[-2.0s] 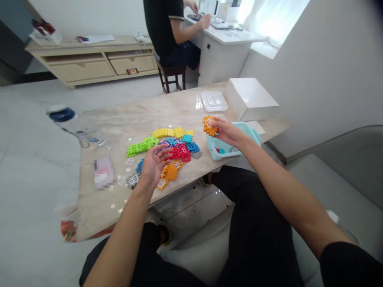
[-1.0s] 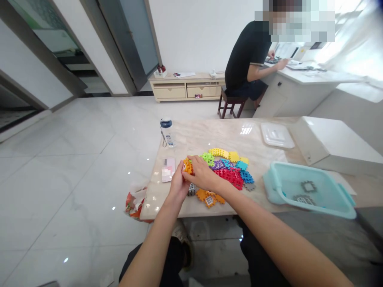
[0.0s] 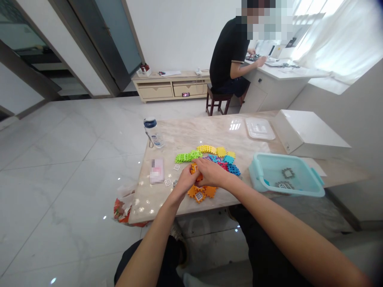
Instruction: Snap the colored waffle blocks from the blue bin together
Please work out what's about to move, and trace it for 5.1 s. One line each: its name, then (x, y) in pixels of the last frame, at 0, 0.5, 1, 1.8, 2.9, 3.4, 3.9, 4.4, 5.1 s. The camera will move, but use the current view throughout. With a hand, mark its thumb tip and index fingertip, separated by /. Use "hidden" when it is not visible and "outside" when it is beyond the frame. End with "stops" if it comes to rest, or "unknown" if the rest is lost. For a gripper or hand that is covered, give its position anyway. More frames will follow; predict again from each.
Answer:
stack of orange waffle blocks: (195, 171) (193, 169) (199, 164) (192, 172) (192, 172) (197, 175) (187, 178) (190, 171) (190, 166)
left hand: (205, 167)/(201, 167) (203, 169)/(200, 166) (196, 164)/(200, 166) (197, 171)/(200, 172) (196, 167)/(197, 168) (205, 176)/(203, 178) (197, 178)/(193, 174) (195, 170)/(187, 167) (195, 165)/(190, 163)
right hand: (198, 182)/(192, 167) (195, 177)/(191, 166) (194, 173)/(193, 161) (190, 183)/(182, 168) (187, 184)/(182, 167) (194, 181)/(189, 170) (190, 181)/(186, 175) (191, 177)/(195, 175) (191, 168)/(196, 168)

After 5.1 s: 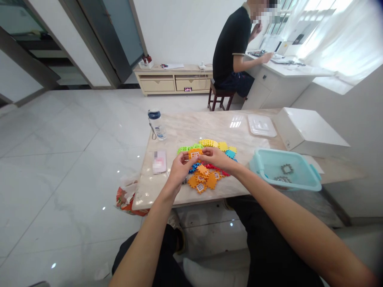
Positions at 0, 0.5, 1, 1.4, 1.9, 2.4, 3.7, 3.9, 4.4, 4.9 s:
stack of orange waffle blocks: (195, 155) (197, 154) (207, 163) (205, 167) (207, 166) (211, 167) hidden hidden hidden hidden
left hand: (199, 156)/(194, 154) (200, 156)/(195, 155) (190, 154)/(186, 152) (191, 157)/(188, 154) (194, 157)/(192, 156) (201, 157)/(199, 158) (254, 163)/(247, 165) (251, 162)/(245, 165) (237, 160)/(236, 167) (215, 163)/(215, 166)
right hand: (195, 158)/(200, 159) (197, 157)/(199, 158) (207, 164)/(214, 164) (206, 168)/(210, 165) (211, 165)/(211, 162) (207, 154)/(208, 154) (268, 177)/(263, 165) (262, 177)/(258, 167) (260, 177)/(257, 174) (264, 178)/(263, 178)

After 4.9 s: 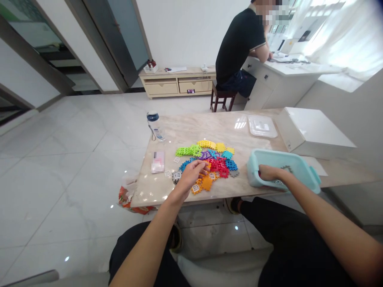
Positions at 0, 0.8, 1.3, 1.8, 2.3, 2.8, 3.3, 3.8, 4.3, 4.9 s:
stack of red waffle blocks: (260, 172) (261, 172) (273, 165) (267, 169) (229, 147) (196, 163) (191, 162) (192, 162) stops
left hand: (207, 164)/(208, 167) (205, 163)/(205, 165) (206, 165)/(206, 167) (203, 166)/(205, 167) (202, 159)/(201, 161) (198, 159)/(198, 164) (194, 157)/(193, 159) (198, 160)/(197, 162) (193, 157)/(199, 160) (193, 156)/(197, 160)
right hand: (261, 179)/(260, 179) (262, 180)/(261, 178) (269, 170)/(274, 167) (264, 173)/(270, 172) (223, 152)/(231, 152) (197, 167)/(199, 166) (190, 172)/(188, 153) (194, 168)/(192, 164) (187, 170)/(184, 160) (188, 172)/(186, 154)

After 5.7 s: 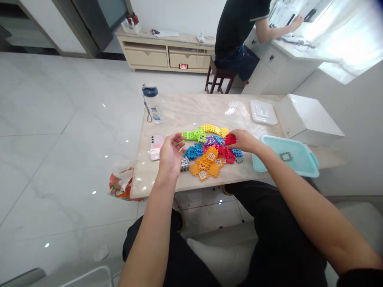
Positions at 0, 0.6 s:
stack of red waffle blocks: (230, 140) (225, 145)
left hand: (177, 135)/(180, 135) (166, 140)/(167, 141)

